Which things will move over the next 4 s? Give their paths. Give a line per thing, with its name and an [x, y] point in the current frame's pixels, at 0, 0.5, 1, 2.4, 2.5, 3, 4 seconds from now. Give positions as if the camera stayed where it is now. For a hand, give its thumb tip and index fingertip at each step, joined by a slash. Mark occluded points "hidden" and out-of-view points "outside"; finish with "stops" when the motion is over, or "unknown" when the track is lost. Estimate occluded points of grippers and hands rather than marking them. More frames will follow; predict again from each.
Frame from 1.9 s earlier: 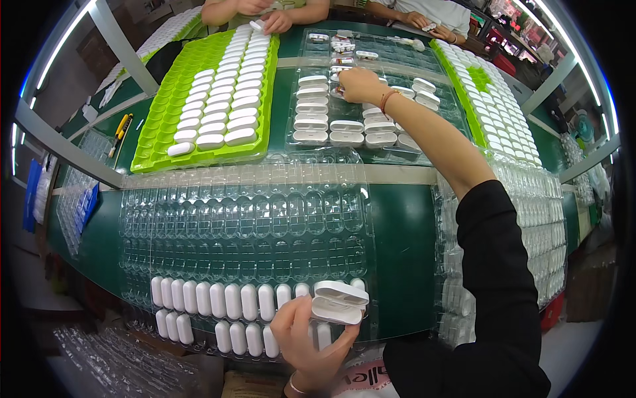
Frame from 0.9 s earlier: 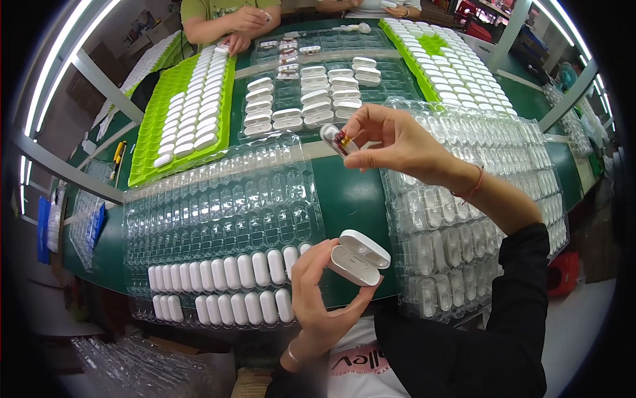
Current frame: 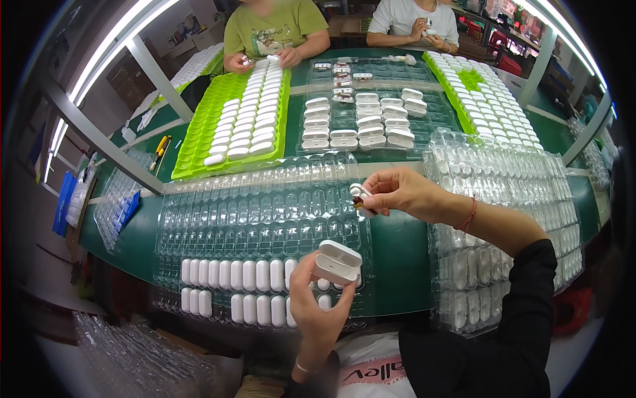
white earbud charging case: [338, 263] [328, 256] [326, 254] [340, 256] [341, 255] [347, 255] [347, 289]
white case insert with circuit board: [361, 197] [340, 240] [339, 244] [342, 244] [342, 244] [344, 249] hidden
left hand: [352, 278]/[316, 256] [340, 266]/[306, 250] [337, 265]/[306, 247] [352, 261]/[324, 242] [352, 261]/[324, 241] [360, 263]/[333, 244] [337, 296]/[332, 279]
right hand: [368, 206]/[363, 204] [356, 243]/[343, 238] [353, 247]/[341, 240] [361, 246]/[349, 240] [360, 246]/[348, 240] [364, 256]/[353, 251] [359, 296]/[347, 282]

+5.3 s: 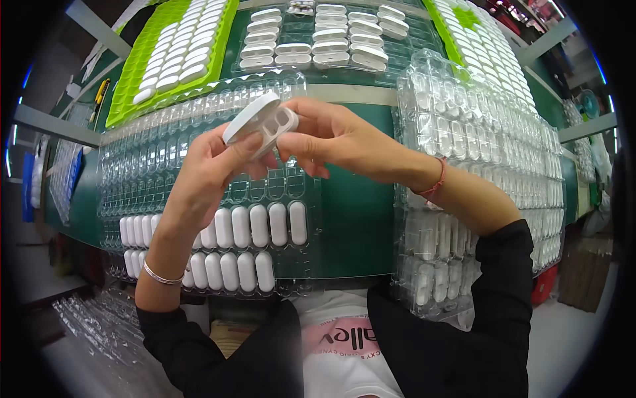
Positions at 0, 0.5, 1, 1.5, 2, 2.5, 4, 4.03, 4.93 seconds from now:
white earbud charging case: [260, 127] [277, 135] [281, 141] [174, 98] [124, 107] stops
white earbud case body: [147, 267] [147, 267] [147, 267] [147, 267] [147, 267] [147, 267] [337, 259] [340, 258] [296, 213]
left hand: [260, 142]/[270, 144] [255, 146]/[245, 111] [233, 144]/[234, 110] [169, 107]/[170, 91] [120, 113]/[127, 104] [94, 166]/[95, 158] [370, 281]/[359, 244] [372, 279]/[361, 242] [309, 237]/[285, 198]
right hand: [279, 147]/[277, 151] [284, 148]/[276, 134] [286, 150]/[280, 142] [290, 191]/[280, 178] [300, 192]/[289, 186] [302, 186]/[289, 182] [548, 212]/[550, 214] [545, 214]/[547, 217] [346, 198]/[328, 166]

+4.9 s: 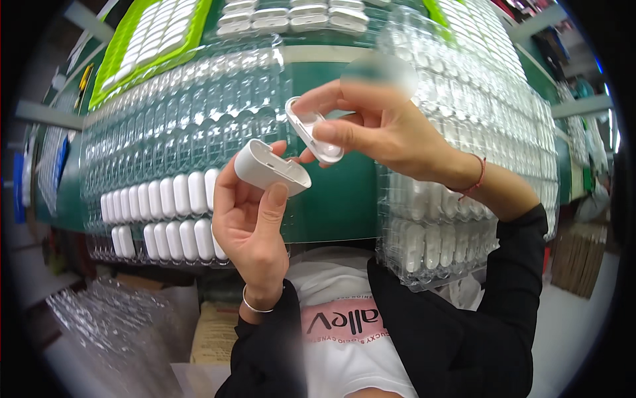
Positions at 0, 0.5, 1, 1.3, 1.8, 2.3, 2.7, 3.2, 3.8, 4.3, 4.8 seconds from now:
white earbud case body: [271, 169] [273, 171] [278, 177] [281, 176] [268, 177] [275, 177] [278, 177] [273, 177] [291, 176] [297, 175] [290, 182]
white earbud case lid: [314, 130] [308, 144] [306, 147] [306, 146] [304, 145] [305, 148] [306, 147] [305, 152] [305, 143] [302, 137] [300, 143]
left hand: [278, 184]/[255, 146] [279, 181]/[255, 146] [285, 189]/[253, 152] [287, 188]/[256, 151] [269, 190]/[249, 153] [281, 186]/[258, 150] [284, 188]/[259, 151] [274, 188]/[255, 153] [290, 186]/[271, 150] [306, 183]/[279, 149] [292, 195]/[277, 155]
right hand: [317, 137]/[299, 109] [318, 164]/[298, 130] [319, 167]/[296, 134] [318, 166]/[297, 134] [314, 164]/[293, 132] [318, 172]/[293, 136] [319, 167]/[298, 139] [317, 163]/[297, 140] [313, 157]/[300, 140] [319, 158]/[311, 147] [324, 163]/[315, 153]

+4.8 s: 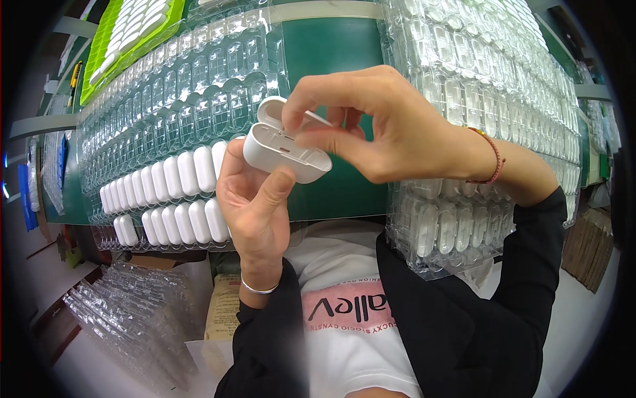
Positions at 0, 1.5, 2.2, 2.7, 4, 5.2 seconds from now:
white earbud case body: [286, 155] [200, 189] [214, 183] [281, 191] [274, 163] [326, 146]
white earbud case lid: [288, 113] [206, 164] [224, 156] [300, 155] [287, 130] [322, 96]
white case insert with circuit board: hidden outside outside [363, 38] [368, 103] [337, 118]
left hand: [280, 176]/[265, 128] [237, 197]/[165, 175] [256, 198]/[175, 163] [317, 211]/[228, 160] [314, 179]/[226, 136] [347, 153]/[303, 116]
right hand: [318, 136]/[304, 125] outside unknown

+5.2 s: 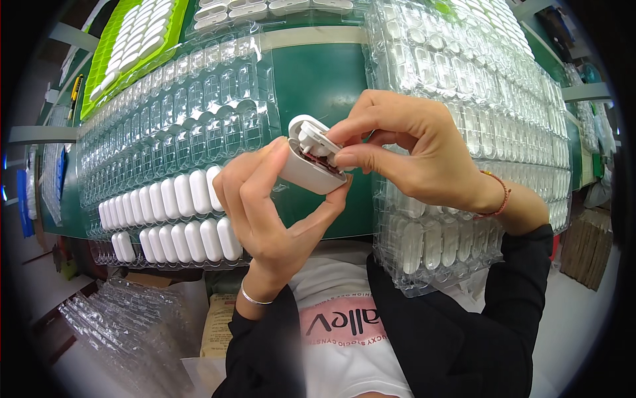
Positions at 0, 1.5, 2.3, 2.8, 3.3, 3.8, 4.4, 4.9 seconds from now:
white earbud case body: [311, 171] [305, 181] [303, 176] [307, 176] [312, 169] [303, 179] [314, 199] [321, 185]
white earbud case lid: [307, 124] [311, 140] [316, 137] [316, 143] [321, 139] [318, 169] [312, 225] [302, 171]
white case insert with circuit board: [320, 145] [313, 165] [315, 161] [318, 166] [318, 161] [303, 199] hidden hidden
left hand: [332, 176]/[288, 145] [342, 191]/[289, 162] [343, 188]/[294, 155] [342, 191]/[296, 160] [349, 188]/[302, 157] [337, 227]/[259, 160] [300, 226]/[297, 186] [315, 194]/[313, 184]
right hand: [345, 160]/[332, 146] [345, 180]/[331, 171] [349, 173]/[333, 167] [350, 173]/[340, 173] [352, 175]/[339, 171] [334, 201]/[318, 186] [350, 218]/[314, 180] [329, 195]/[339, 177]

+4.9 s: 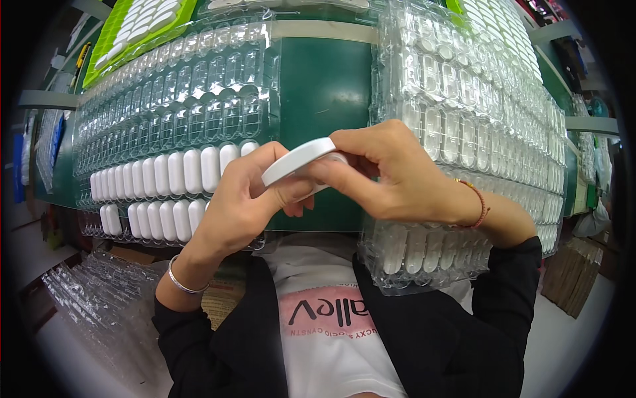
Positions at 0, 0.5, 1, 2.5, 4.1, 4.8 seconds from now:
white earbud case body: [313, 177] [330, 157] [342, 171] [105, 55] hidden hidden
white earbud case lid: [298, 160] [297, 143] [304, 152] hidden hidden hidden
white earbud case body: [114, 220] [114, 220] [114, 220] hidden [326, 200] [285, 159]
left hand: [308, 185]/[307, 174] [232, 146]/[263, 136] [258, 142]/[283, 129] [89, 69]/[89, 60] [295, 200]/[271, 144] [285, 179]/[263, 122]
right hand: [322, 187]/[334, 170] [321, 197]/[319, 168] [327, 200]/[330, 171] [381, 101]/[370, 90] [544, 206]/[545, 204] [400, 111]/[381, 92]

